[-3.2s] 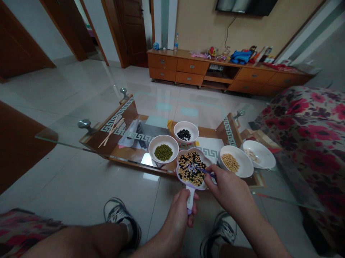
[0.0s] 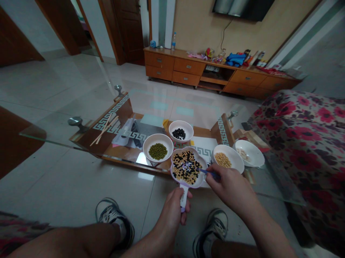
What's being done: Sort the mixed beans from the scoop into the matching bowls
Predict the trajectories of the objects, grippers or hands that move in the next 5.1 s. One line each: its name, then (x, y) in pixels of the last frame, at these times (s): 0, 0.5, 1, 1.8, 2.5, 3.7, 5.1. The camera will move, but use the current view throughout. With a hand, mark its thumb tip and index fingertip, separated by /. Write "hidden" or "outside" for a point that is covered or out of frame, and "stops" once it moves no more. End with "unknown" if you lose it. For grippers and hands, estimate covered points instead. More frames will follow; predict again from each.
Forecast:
purple tweezers: (208, 173) (205, 174) (204, 174) (202, 159) (190, 136) (192, 145) (196, 170)
right hand: (209, 172)/(207, 173) (204, 175)/(203, 175) (204, 175)/(203, 175) (201, 160)/(199, 159) (190, 139)/(189, 137) (192, 148)/(190, 146) (196, 172)/(197, 173)

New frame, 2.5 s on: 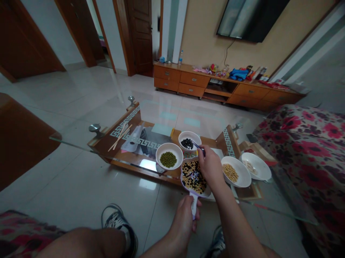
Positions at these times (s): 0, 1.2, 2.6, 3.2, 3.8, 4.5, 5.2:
purple tweezers: (198, 147) (200, 156) (204, 180) (206, 178) (190, 168) (211, 176) (207, 185)
left hand: (192, 195)/(200, 204) (195, 199)/(202, 208) (196, 201)/(201, 209) stops
right hand: (199, 150)/(197, 148) (201, 158)/(198, 156) (204, 181)/(205, 183) (205, 178)/(205, 179) (191, 170)/(189, 170) (210, 176)/(211, 179) (207, 185)/(208, 187)

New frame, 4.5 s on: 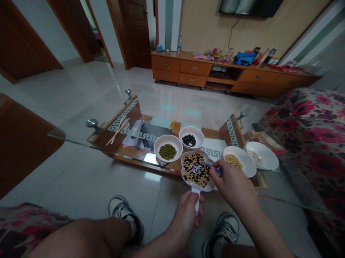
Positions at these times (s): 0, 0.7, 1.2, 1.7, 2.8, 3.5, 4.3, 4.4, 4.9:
purple and white flower-shaped scoop: (197, 172) (197, 172) (197, 172) (197, 173) (197, 173) (189, 176) (195, 172) stops
purple tweezers: (212, 167) (209, 176) (208, 182) (207, 182) (209, 179) (185, 156) (200, 172) stops
right hand: (212, 167)/(212, 170) (209, 176)/(210, 178) (208, 182)/(208, 183) (208, 182)/(208, 184) (207, 180)/(206, 183) (188, 158)/(185, 158) (201, 174)/(200, 175) stops

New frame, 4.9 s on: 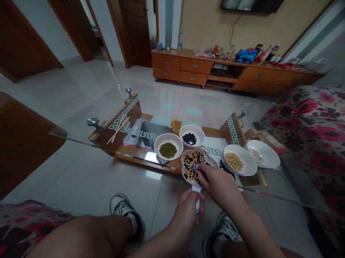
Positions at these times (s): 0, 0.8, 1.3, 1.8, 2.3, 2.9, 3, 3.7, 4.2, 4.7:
purple and white flower-shaped scoop: (196, 171) (195, 171) (196, 171) (188, 171) (197, 171) stops
purple tweezers: (198, 171) (197, 170) (201, 165) (190, 158) (211, 157) (209, 158) (209, 158) (208, 159) stops
right hand: (200, 172)/(200, 174) (199, 172)/(198, 173) (200, 166)/(200, 166) (190, 160)/(187, 158) (211, 160)/(212, 160) (209, 160)/(210, 163) stops

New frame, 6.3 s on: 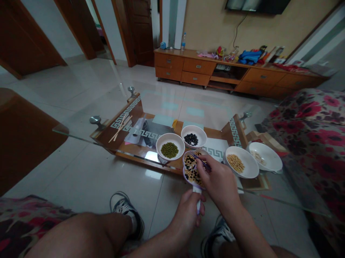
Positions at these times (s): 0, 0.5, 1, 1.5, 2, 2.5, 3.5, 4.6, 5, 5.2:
purple tweezers: (200, 160) (200, 173) (198, 171) (197, 171) (197, 171) (197, 171) (202, 168) (225, 162) (246, 162) (222, 169)
right hand: (199, 162)/(198, 159) (201, 173)/(200, 173) (200, 172)/(198, 173) (198, 171)/(197, 171) (198, 172)/(197, 172) (199, 172)/(198, 173) (202, 169)/(202, 170) (225, 165)/(226, 164) (244, 162)/(246, 164) (220, 169)/(220, 169)

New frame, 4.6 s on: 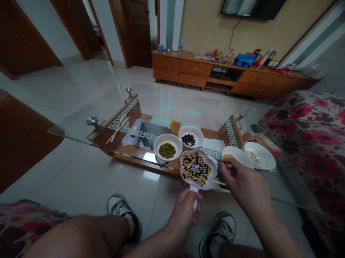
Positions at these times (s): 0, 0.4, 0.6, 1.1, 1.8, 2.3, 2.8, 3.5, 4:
purple tweezers: (221, 162) (242, 161) (219, 168) (207, 177) (209, 174) (208, 174) (208, 174) (211, 171) (246, 163)
right hand: (222, 165)/(222, 164) (239, 162)/(241, 163) (217, 169)/(217, 168) (208, 177)/(207, 179) (209, 175)/(208, 175) (208, 175)/(208, 175) (209, 175)/(208, 176) (211, 172)/(210, 173) (244, 163)/(246, 164)

